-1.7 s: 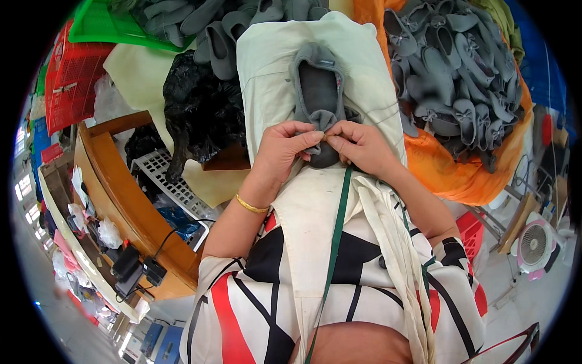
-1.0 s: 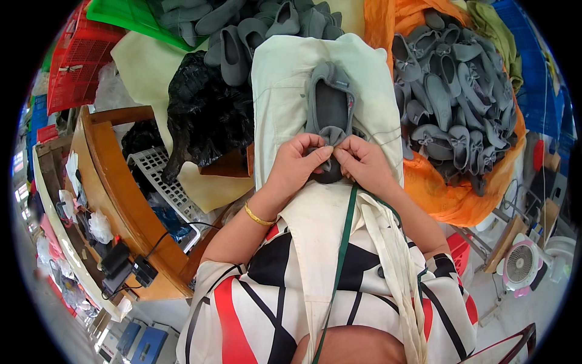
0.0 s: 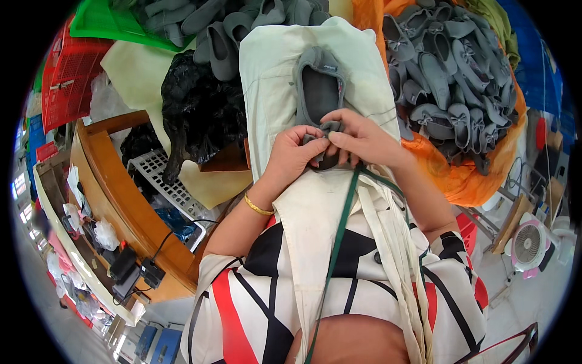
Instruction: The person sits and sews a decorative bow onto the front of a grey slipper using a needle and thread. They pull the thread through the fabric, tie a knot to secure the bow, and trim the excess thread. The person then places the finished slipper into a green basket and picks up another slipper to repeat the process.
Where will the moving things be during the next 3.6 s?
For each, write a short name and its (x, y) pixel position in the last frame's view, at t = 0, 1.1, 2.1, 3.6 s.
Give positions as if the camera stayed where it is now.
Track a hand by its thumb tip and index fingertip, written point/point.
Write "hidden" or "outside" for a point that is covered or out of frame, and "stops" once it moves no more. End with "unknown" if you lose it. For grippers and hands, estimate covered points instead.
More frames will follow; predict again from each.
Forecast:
sewing needle with grey thread: (328, 136) (331, 142) (519, 136) (324, 142)
left hand: (323, 139)/(323, 137) (321, 144)/(322, 134) (317, 149)/(322, 141) (310, 157)/(314, 149)
right hand: (332, 132)/(325, 121) (338, 142)/(343, 140) (530, 143)/(526, 136) (334, 142)/(330, 139)

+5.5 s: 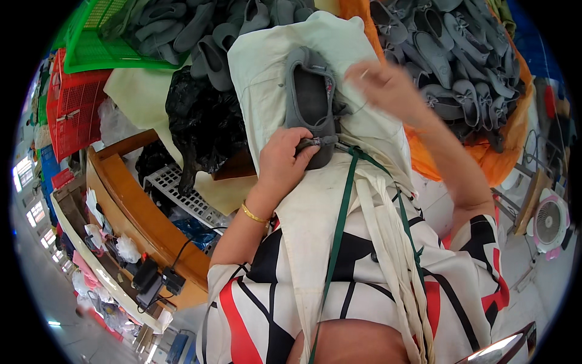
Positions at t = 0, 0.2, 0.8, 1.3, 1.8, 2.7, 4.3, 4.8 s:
sewing needle with grey thread: (363, 75) (320, 140) (320, 143) (315, 141) (315, 142) (300, 141) (338, 43) (323, 85)
left hand: (314, 147)/(310, 139) (312, 149)/(308, 143) (311, 147)/(306, 145) (309, 149)/(307, 144) (310, 149)/(306, 143) (305, 155)/(312, 145) (308, 149)/(308, 136) (307, 151)/(311, 140)
right hand: (387, 62)/(385, 65) (332, 141)/(329, 137) (336, 151)/(336, 147) (328, 154)/(329, 147) (332, 155)/(333, 149) (306, 140)/(310, 137) (334, 35)/(329, 46) unknown

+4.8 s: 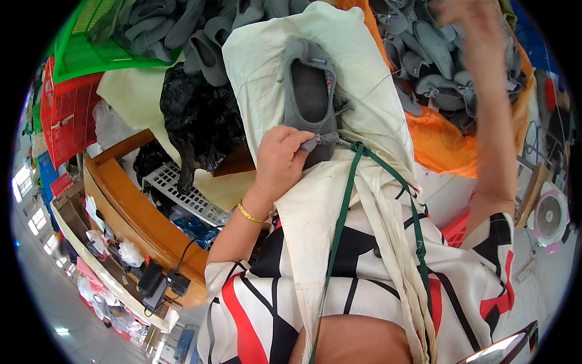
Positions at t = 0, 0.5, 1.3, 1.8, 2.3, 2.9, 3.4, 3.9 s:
grey slipper with bow: (309, 101) (306, 101) (305, 103) (297, 101) (276, 116) (275, 107) stops
sewing needle with grey thread: (320, 84) (309, 115) (299, 63) (334, 77) (412, 64) (273, 86) (275, 90) (311, 53)
left hand: (306, 150)/(309, 139) (303, 144)/(305, 136) (304, 149)/(299, 141) (291, 154)/(272, 149) (241, 78)/(242, 66) (264, 104)/(252, 98) (263, 103)/(250, 100) (249, 80)/(250, 88)

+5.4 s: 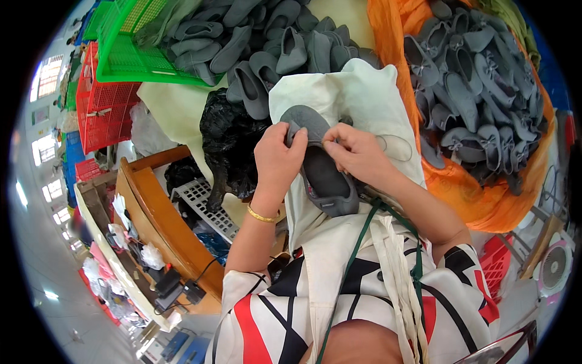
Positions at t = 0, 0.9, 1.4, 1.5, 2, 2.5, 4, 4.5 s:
sewing needle with grey thread: (321, 143) (310, 146) (307, 141) (307, 141) (307, 140) (302, 129) (324, 101) (320, 97)
left hand: (305, 131)/(292, 136) (296, 136)/(294, 144) (296, 135)/(298, 137) (296, 135)/(297, 137) (295, 133)/(299, 138) (297, 134)/(300, 135) (308, 147)/(298, 128) (306, 141)/(303, 125)
right hand: (331, 147)/(330, 148) (317, 152)/(319, 146) (319, 151)/(321, 145) (319, 151)/(321, 145) (316, 149)/(318, 143) (309, 131)/(309, 127) (329, 102)/(336, 106) (323, 90)/(325, 118)

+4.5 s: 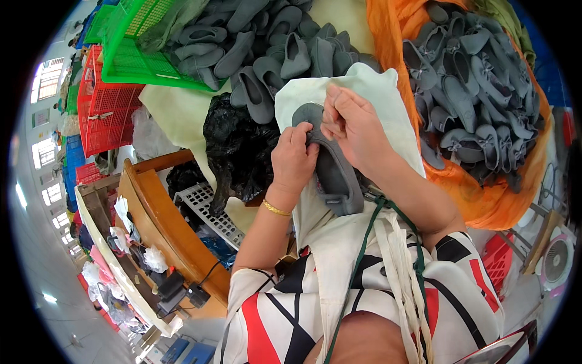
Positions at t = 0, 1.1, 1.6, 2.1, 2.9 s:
grey slipper with bow: (330, 161) (342, 205) (353, 205) (345, 204) (350, 201)
sewing needle with grey thread: (330, 96) (385, 184) (422, 193) (357, 177) (485, 159)
left hand: (312, 141)/(310, 125) (363, 176)/(349, 181) (352, 179)/(348, 184) (348, 181)/(346, 184) (346, 181)/(345, 180)
right hand: (332, 88)/(334, 115) (392, 186)/(397, 181) (427, 200)/(423, 191) (366, 182)/(365, 180) (499, 163)/(496, 164)

